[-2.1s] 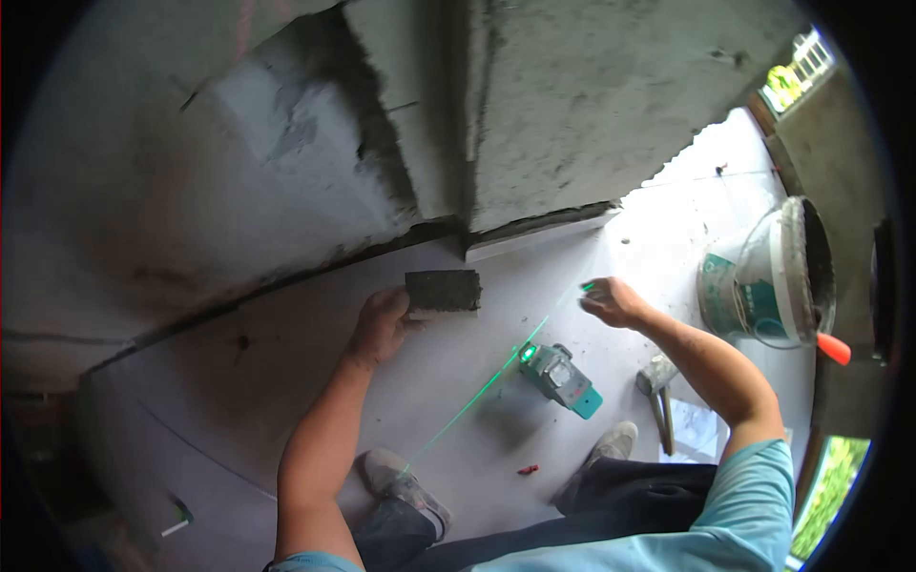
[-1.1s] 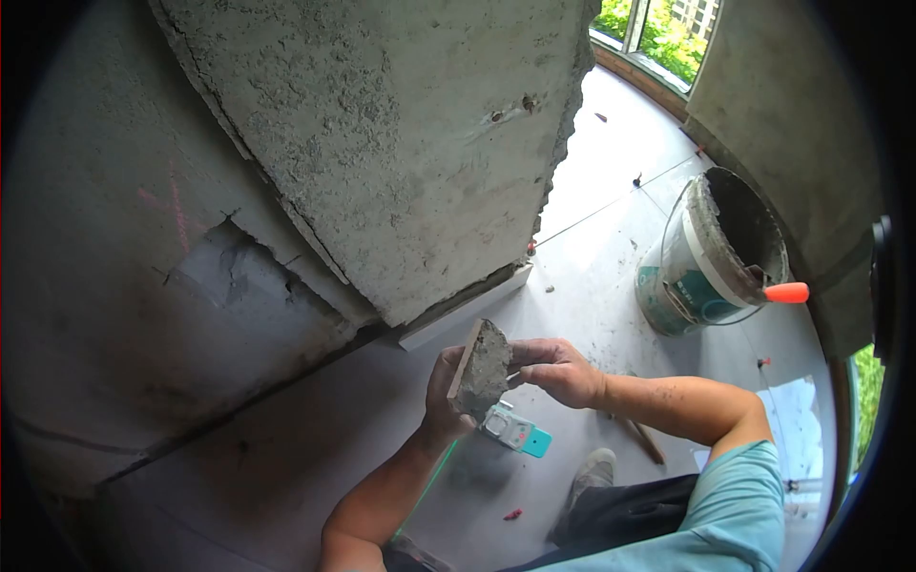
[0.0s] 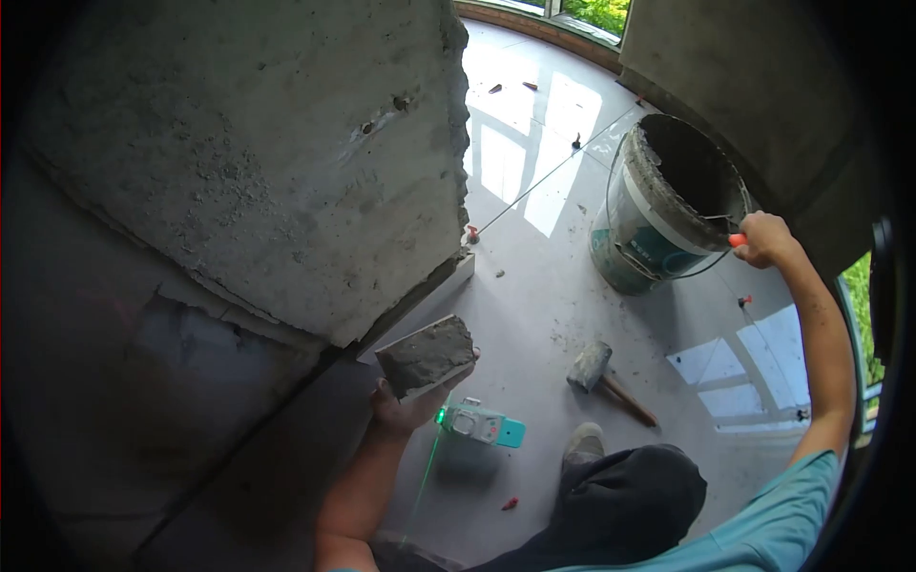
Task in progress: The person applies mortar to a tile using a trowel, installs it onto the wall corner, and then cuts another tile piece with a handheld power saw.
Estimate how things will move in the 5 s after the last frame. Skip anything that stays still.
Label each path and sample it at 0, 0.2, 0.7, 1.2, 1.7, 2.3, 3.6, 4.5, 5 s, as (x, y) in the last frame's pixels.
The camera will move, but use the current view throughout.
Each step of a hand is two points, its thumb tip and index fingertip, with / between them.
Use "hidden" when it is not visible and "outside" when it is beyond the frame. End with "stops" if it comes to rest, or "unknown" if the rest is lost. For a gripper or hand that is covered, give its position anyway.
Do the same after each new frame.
small mortar-coated tile: (426, 357) (424, 363) (371, 449) (292, 482) (281, 495) (273, 498) (284, 490) (290, 481) (282, 476)
trowel with orange handle: (726, 229) (729, 177) (580, 286) (352, 417) (323, 460) (308, 452) (299, 421) (323, 433) (330, 443)
left hand: (375, 386)/(439, 325) (374, 390)/(437, 332) (343, 459)/(379, 438) (288, 516)/(293, 465) (290, 529)/(280, 482) (257, 521)/(273, 476) (256, 498)/(283, 471) (261, 488)/(270, 463) (258, 485)/(268, 460)
right hand: (739, 257)/(752, 242) (761, 228)/(768, 222) (612, 332)/(608, 340) (377, 438)/(400, 452) (338, 475)/(363, 489) (334, 474)/(357, 482) (337, 451)/(351, 449) (357, 470)/(372, 464) (365, 477)/(376, 470)

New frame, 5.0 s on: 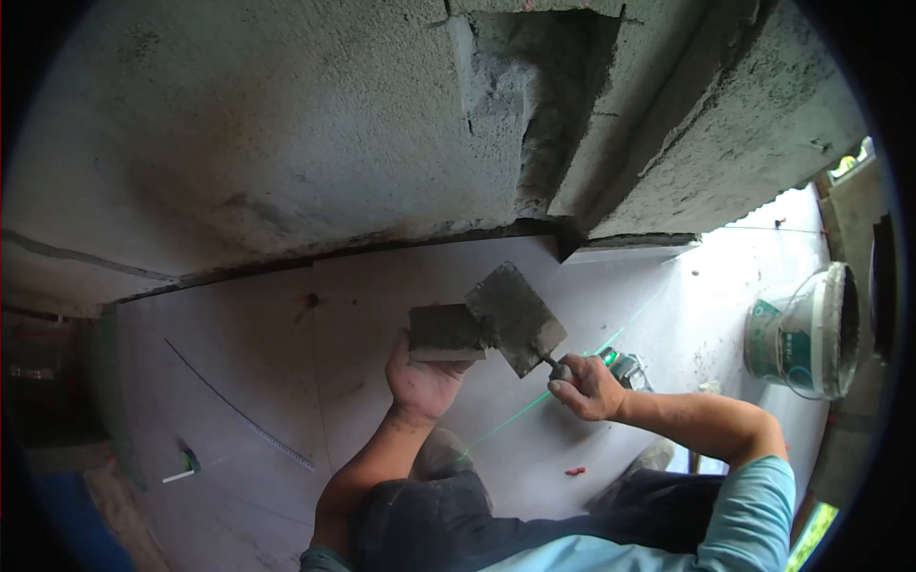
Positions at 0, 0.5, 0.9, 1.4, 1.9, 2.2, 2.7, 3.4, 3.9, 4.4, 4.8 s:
small mortar-coated tile: (447, 332) (446, 325) (458, 331) (443, 348) (450, 306) (451, 325) (455, 333) (412, 322) (417, 318) (429, 322) (430, 329)
trowel with orange handle: (520, 323) (536, 300) (522, 321) (506, 330) (473, 351) (521, 346) (509, 311) (548, 316) (553, 330) (543, 302) (530, 345)
left hand: (400, 325)/(439, 302) (401, 319)/(441, 291) (413, 330)/(455, 297) (422, 341)/(446, 309) (441, 345)/(463, 320) (422, 327)/(460, 306) (411, 320)/(457, 300) (367, 312)/(407, 283) (378, 311)/(417, 284) (387, 312)/(426, 287) (390, 319)/(425, 295)
right hand: (554, 385)/(563, 383) (586, 370)/(587, 367) (568, 371)/(568, 367) (566, 363)/(561, 358) (544, 369)/(538, 361) (559, 398)/(551, 382) (564, 353)/(560, 364) (598, 366)/(601, 366) (617, 351)/(607, 350) (600, 353)/(599, 357) (588, 370)/(589, 384)

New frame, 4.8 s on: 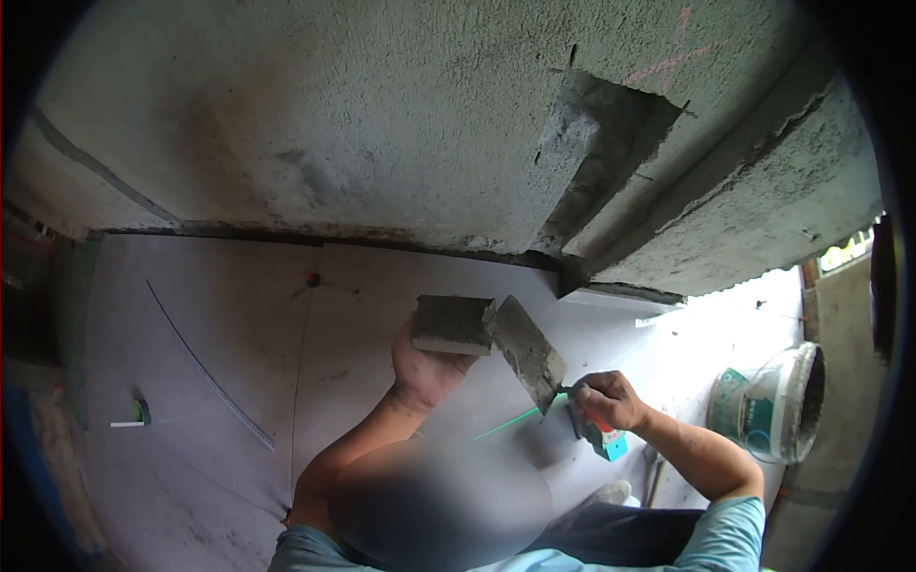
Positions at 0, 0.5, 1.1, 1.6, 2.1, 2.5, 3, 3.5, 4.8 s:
small mortar-coated tile: (452, 325) (484, 346) (490, 356) (481, 363) (494, 380) (508, 378) (499, 350) (499, 350) (550, 278)
trowel with orange handle: (531, 360) (575, 344) (556, 340) (539, 356) (497, 333) (502, 265) (569, 336) (565, 333) (659, 370)
left hand: (416, 308)/(457, 292) (440, 320)/(496, 311) (457, 331)/(495, 326) (464, 338)/(488, 341) (481, 346)/(502, 349) (492, 354)/(510, 363) (481, 335)/(502, 339) (481, 333)/(502, 339) (543, 262)/(546, 260)
right hand: (580, 391)/(576, 405) (626, 358)/(608, 393) (623, 375)/(612, 383) (600, 385)/(602, 384) (546, 356)/(561, 361) (561, 319)/(568, 324) (618, 376)/(625, 378) (608, 379)/(616, 379) (681, 407)/(681, 416)

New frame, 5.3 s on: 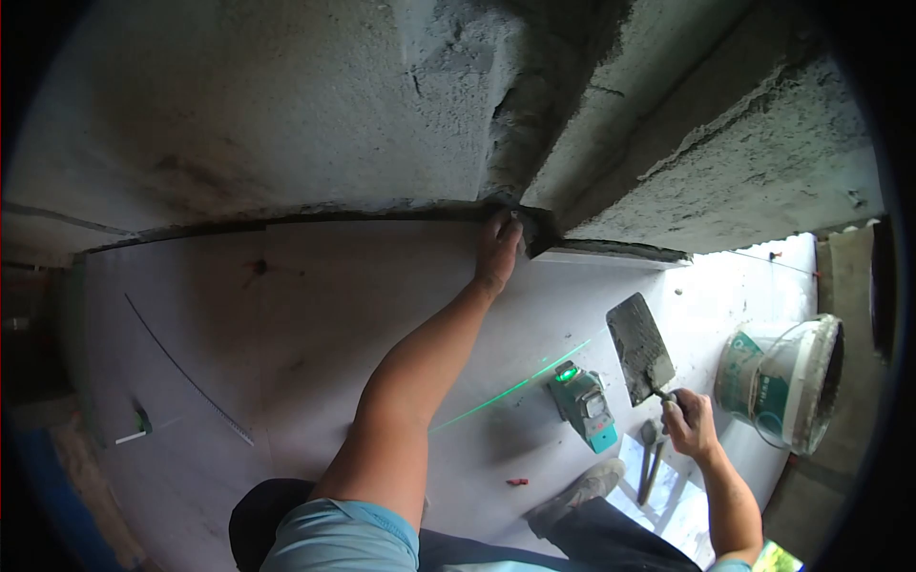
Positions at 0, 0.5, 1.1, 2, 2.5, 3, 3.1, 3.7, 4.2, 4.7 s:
small mortar-coated tile: (524, 232) (514, 238) (512, 240) (507, 231) (523, 232) (541, 229) stops
trowel with orange handle: (643, 353) (646, 354) (643, 356) (635, 355) (635, 356) (632, 358) (631, 357) (630, 350) (628, 344) (624, 338)
left hand: (516, 222)/(516, 212) (505, 233)/(503, 215) (493, 228)/(495, 223) (510, 252)/(498, 211) (528, 255)/(516, 215) (547, 241)/(531, 215) (546, 238)/(528, 215) (547, 239)/(536, 217) (546, 239)/(540, 222) (547, 242)/(542, 225)
right hand: (669, 405)/(670, 413) (672, 408)/(673, 414) (669, 411)/(671, 415) (663, 406)/(664, 415) (662, 408)/(664, 414) (660, 409)/(661, 415) (659, 409)/(661, 415) (659, 400)/(663, 407) (657, 393)/(659, 401) (657, 385)/(658, 397)

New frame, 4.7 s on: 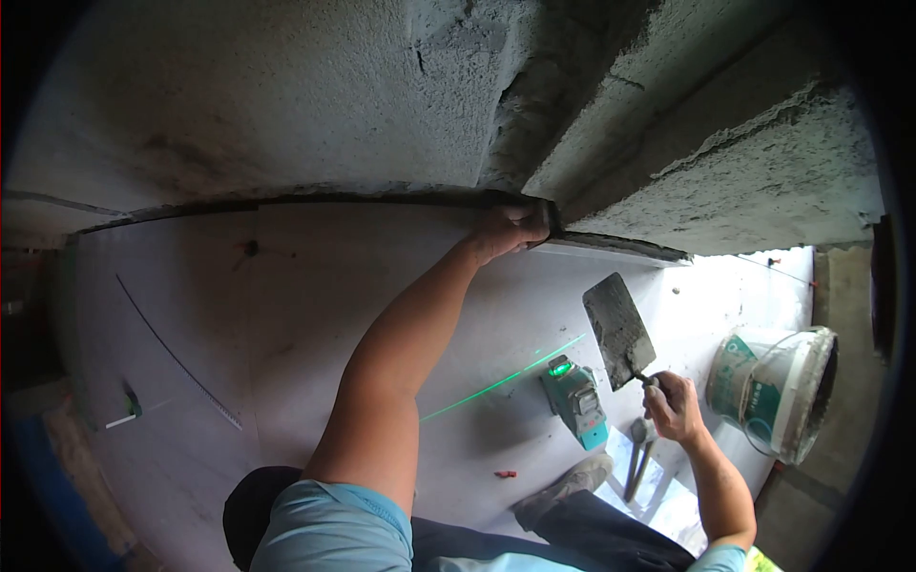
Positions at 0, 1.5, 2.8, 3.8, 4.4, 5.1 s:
small mortar-coated tile: (547, 220) (538, 226) stops
trowel with orange handle: (621, 336) (628, 337) (632, 345) (633, 355) (639, 358) (643, 343)
left hand: (547, 233)/(542, 215) (545, 228)/(545, 223) (544, 225)/(540, 222) (518, 211)/(523, 214) (534, 216)/(527, 210) (532, 212)/(530, 214)

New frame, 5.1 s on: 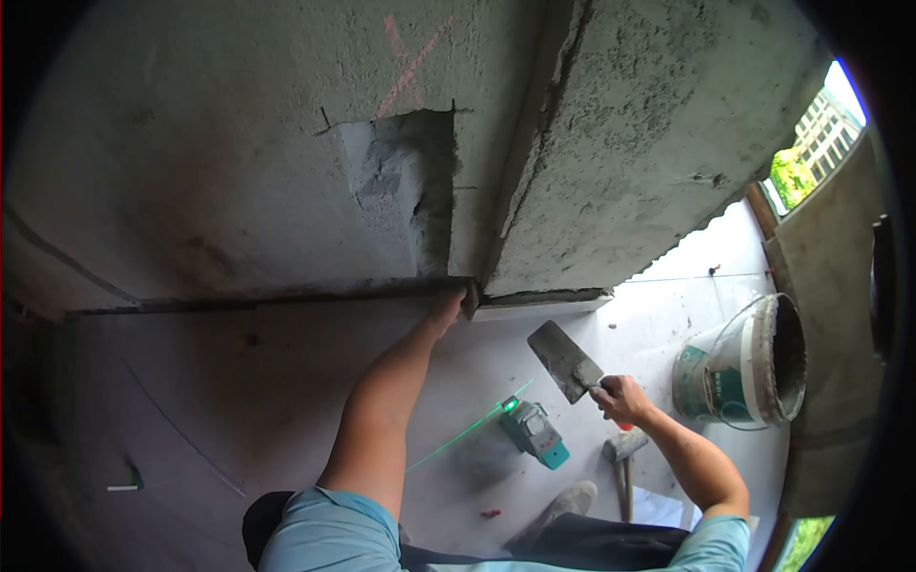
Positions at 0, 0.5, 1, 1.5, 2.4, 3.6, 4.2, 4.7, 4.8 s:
small mortar-coated tile: (471, 299) (472, 301) (472, 301) (472, 301) (452, 300) (665, 319) (696, 338) (703, 348) (705, 351)
trowel with orange handle: (570, 365) (597, 363) (590, 354) (593, 362) (584, 363) (696, 380) (700, 395) (685, 376) (687, 379)
left hand: (465, 289)/(467, 292) (361, 323)/(356, 322) (365, 351)/(360, 350) (447, 297)/(436, 299) (434, 302)/(441, 309) (642, 322)/(652, 319) (690, 325)/(702, 314) (703, 374)/(697, 312) (703, 378)/(700, 314)
right hand: (593, 390)/(604, 403) (613, 375)/(620, 388) (607, 369)/(615, 378) (612, 379)/(619, 388) (602, 385)/(612, 390) (690, 428)/(678, 425) (693, 437)/(682, 438) (683, 422)/(670, 425) (685, 422)/(671, 430)

